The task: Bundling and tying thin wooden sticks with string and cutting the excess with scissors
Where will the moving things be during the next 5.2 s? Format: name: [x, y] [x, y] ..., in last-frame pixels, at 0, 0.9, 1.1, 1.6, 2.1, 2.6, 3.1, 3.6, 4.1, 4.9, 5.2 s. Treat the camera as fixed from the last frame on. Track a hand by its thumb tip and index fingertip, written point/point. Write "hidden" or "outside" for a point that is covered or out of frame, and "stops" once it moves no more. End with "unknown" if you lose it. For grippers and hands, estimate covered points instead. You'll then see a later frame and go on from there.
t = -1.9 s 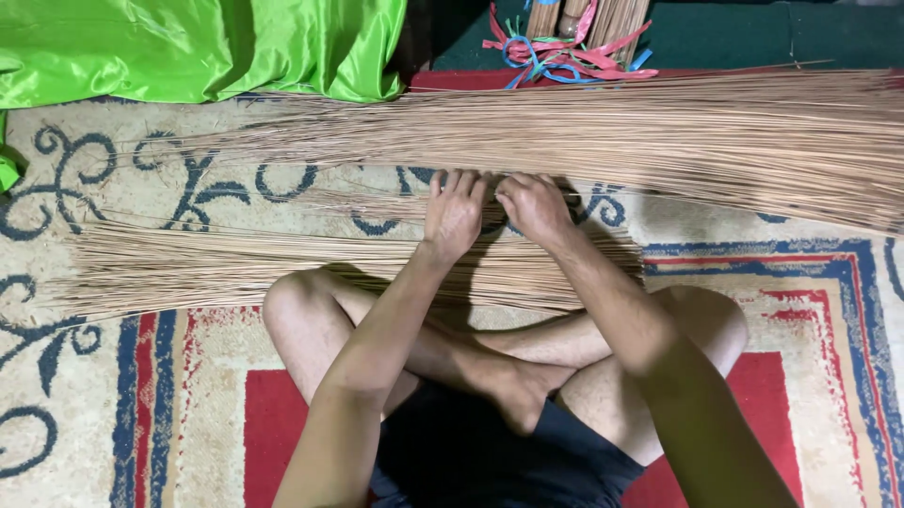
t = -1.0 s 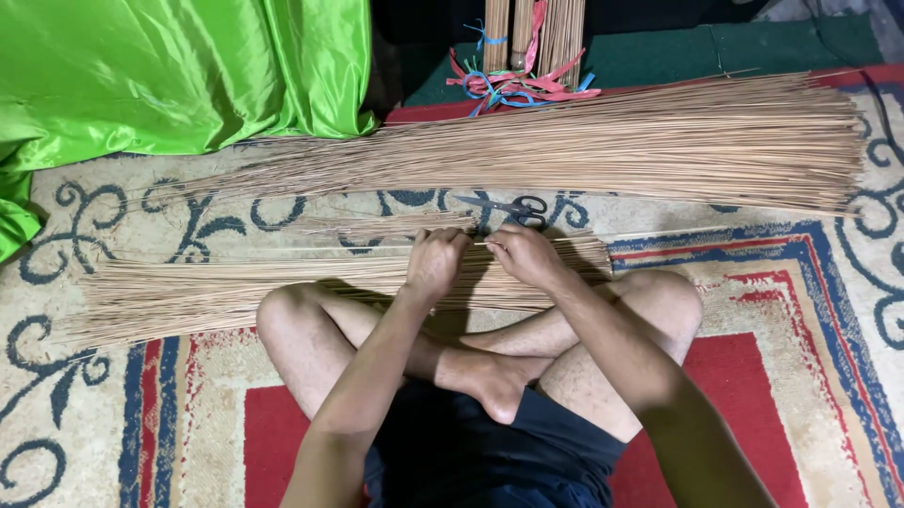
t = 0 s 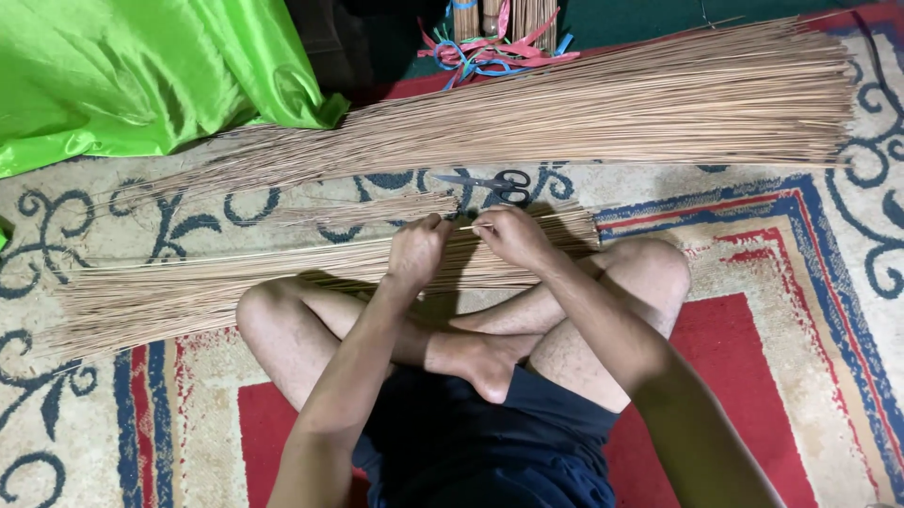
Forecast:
thin wooden sticks: [403, 236] [374, 242] [372, 245] [373, 246] [373, 239] [378, 242] [380, 241] [383, 235] [407, 235] [471, 232] [484, 228]
left hand: [446, 237]/[446, 237] [439, 240]/[438, 241] [440, 243]/[440, 242] [432, 237]/[432, 236] [420, 230]/[422, 228] [422, 235]/[425, 232] [424, 235]/[429, 231] [430, 227]/[432, 228] [466, 237]/[465, 240] [446, 247]/[455, 243] [416, 251]/[424, 248]
right hand: [477, 234]/[474, 231] [585, 234]/[577, 231] [585, 235]/[579, 229] [591, 211]/[585, 202] [576, 178]/[586, 166] [589, 179]/[603, 163] [592, 181]/[618, 168] [598, 183]/[622, 173] [521, 222]/[514, 215] [498, 242]/[495, 239] [516, 235]/[514, 233]

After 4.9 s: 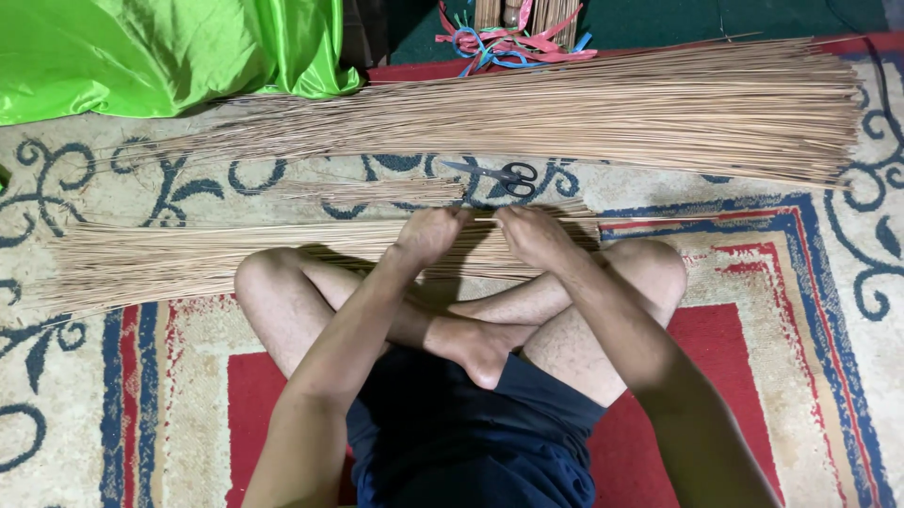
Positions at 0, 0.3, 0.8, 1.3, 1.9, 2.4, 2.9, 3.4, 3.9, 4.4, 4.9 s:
black-handled scissors: [499, 175] [499, 175] [499, 175] [499, 175] [499, 175] [499, 175] [499, 175] [499, 175] [497, 174] [490, 168] [457, 175]
thin wooden sticks: [477, 219] [490, 217] [524, 220] [579, 225] [620, 234] [595, 244] [593, 247] [590, 245] [566, 248] [549, 259] [539, 264]
left hand: [451, 231]/[460, 229] [421, 233]/[428, 231] [455, 238]/[465, 231] [422, 238]/[431, 230] [419, 233]/[427, 231] [419, 225]/[430, 211] [442, 208]/[442, 190] [421, 197]/[425, 184] [410, 213]/[414, 202] [418, 209]/[422, 197] [425, 210]/[429, 200]
right hand: [504, 230]/[500, 228] [521, 226]/[519, 224] [489, 239]/[484, 236] [526, 233]/[524, 233] [546, 233]/[546, 235] [448, 221]/[447, 226] [461, 214]/[460, 226] [458, 208]/[456, 222] [519, 191]/[522, 176] [518, 189]/[521, 176] [476, 197]/[493, 179]

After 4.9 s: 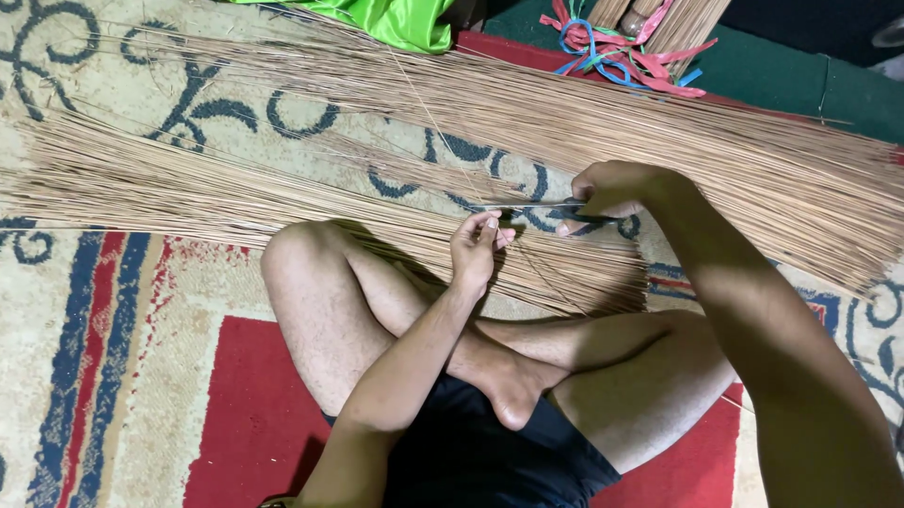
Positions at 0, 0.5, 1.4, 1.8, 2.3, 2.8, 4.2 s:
black-handled scissors: [554, 206] [536, 204] [527, 205] [517, 206] [560, 185] [560, 196] [560, 196]
thin wooden sticks: [600, 319] [594, 320] [592, 322] [592, 320] [620, 330] [627, 306] [560, 249]
left hand: [490, 221]/[498, 212] [492, 221]/[500, 212] [488, 225]/[496, 217] [487, 227]/[494, 219] [482, 225]/[490, 216] [447, 204]/[453, 195] [492, 248]/[497, 237]
right hand: [566, 235]/[584, 218] [554, 222]/[572, 207] [537, 233]/[553, 205] [536, 226]/[542, 202] [584, 206]/[584, 186] [548, 258]/[535, 264] [573, 264]/[570, 263]

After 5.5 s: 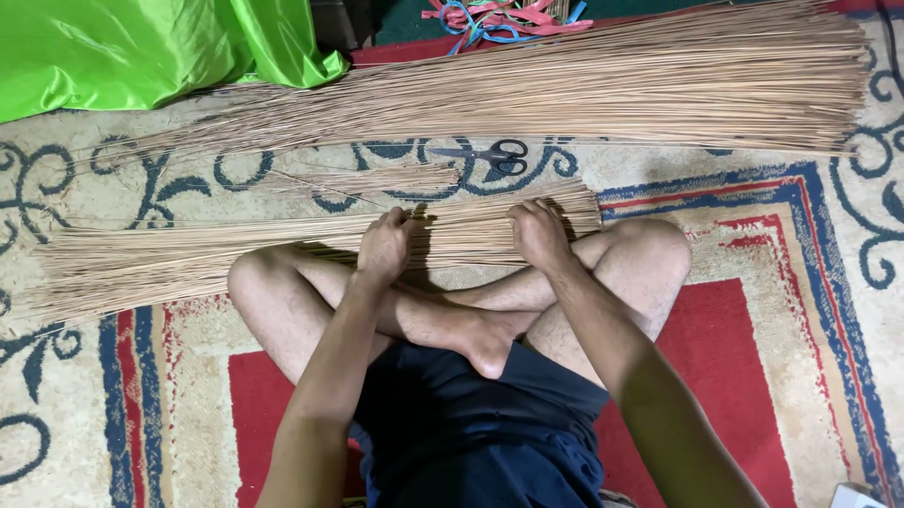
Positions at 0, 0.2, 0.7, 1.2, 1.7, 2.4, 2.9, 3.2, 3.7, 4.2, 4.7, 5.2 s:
thin wooden sticks: hidden hidden hidden hidden hidden hidden hidden hidden [425, 133] [403, 110] [422, 208] [445, 206]
short stick offcut: [329, 190] [329, 190] [329, 190] [329, 190] [329, 190] [327, 182] [328, 172] hidden hidden hidden hidden hidden
left hand: [406, 236]/[413, 234] [411, 236]/[419, 229] [412, 237]/[417, 235] [418, 235]/[424, 232] [418, 228]/[417, 225] [389, 225]/[381, 204] [393, 205]/[387, 192] [385, 166]/[390, 159] [393, 143]/[398, 138] [378, 112]/[374, 113] [377, 214]/[372, 213] [436, 219]/[442, 213]
right hand: [514, 223]/[509, 218] [517, 221]/[512, 217] [511, 223]/[505, 221] [515, 223]/[508, 218] [514, 223]/[508, 215] [512, 223]/[506, 216] [506, 222]/[502, 214] [502, 218]/[499, 212] [495, 212]/[493, 204] [497, 217]/[495, 209] [463, 214]/[461, 209] [468, 217]/[467, 214]

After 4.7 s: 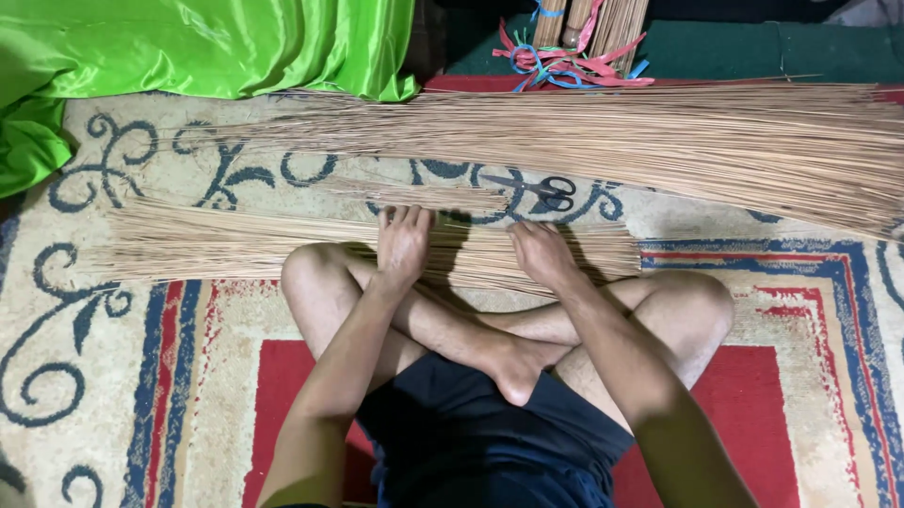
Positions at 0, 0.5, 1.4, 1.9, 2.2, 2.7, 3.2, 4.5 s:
thin wooden sticks: [473, 226] [495, 227] [443, 223] [396, 215] [397, 218] [397, 223] [401, 225] [406, 228]
left hand: [431, 224]/[426, 223] [486, 238]/[492, 233] [494, 237]/[495, 236] [416, 218]/[412, 218] [436, 228]/[436, 223] [455, 228]/[458, 226] [454, 227]/[459, 230] [446, 228]/[451, 224]
right hand: [510, 238]/[508, 233] [516, 241]/[515, 239] [524, 243]/[522, 238] [584, 249]/[582, 242] [580, 246]/[575, 241] [584, 245]/[578, 238] [629, 252]/[621, 245] [637, 210]/[645, 204]

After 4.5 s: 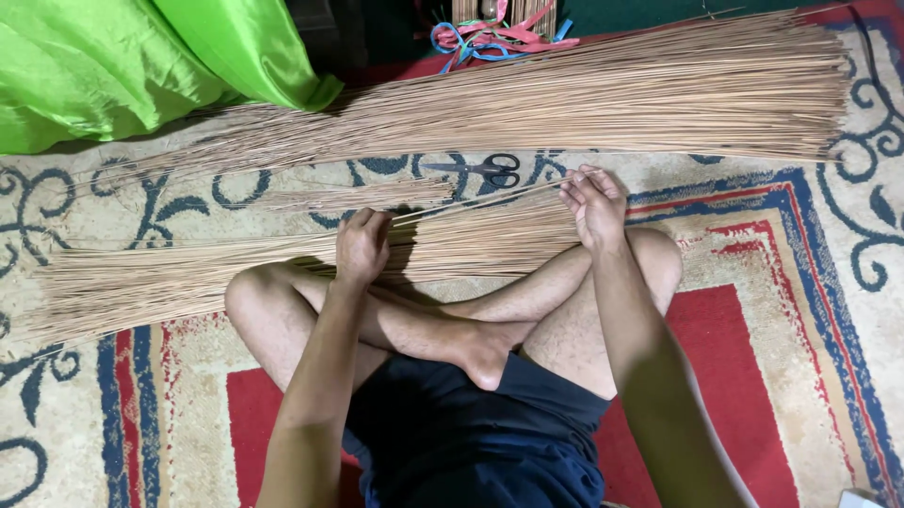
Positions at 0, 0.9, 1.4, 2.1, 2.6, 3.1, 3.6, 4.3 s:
thin wooden sticks: [346, 233] [349, 233] [352, 226] [402, 227] [458, 217] [494, 224] [574, 215] [556, 229]
left hand: [388, 225]/[392, 221] [389, 228]/[394, 225] [406, 222]/[410, 219] [401, 239]/[401, 237] [412, 235]/[414, 231] [440, 235]/[443, 235] [415, 231]/[417, 233] [417, 238]/[405, 231]
right hand: [574, 174]/[581, 166] [583, 176]/[599, 163] [586, 165]/[614, 143] [524, 225]/[519, 225] [510, 222]/[508, 222] [480, 231]/[479, 231] [549, 226]/[544, 228] [448, 212]/[446, 224]

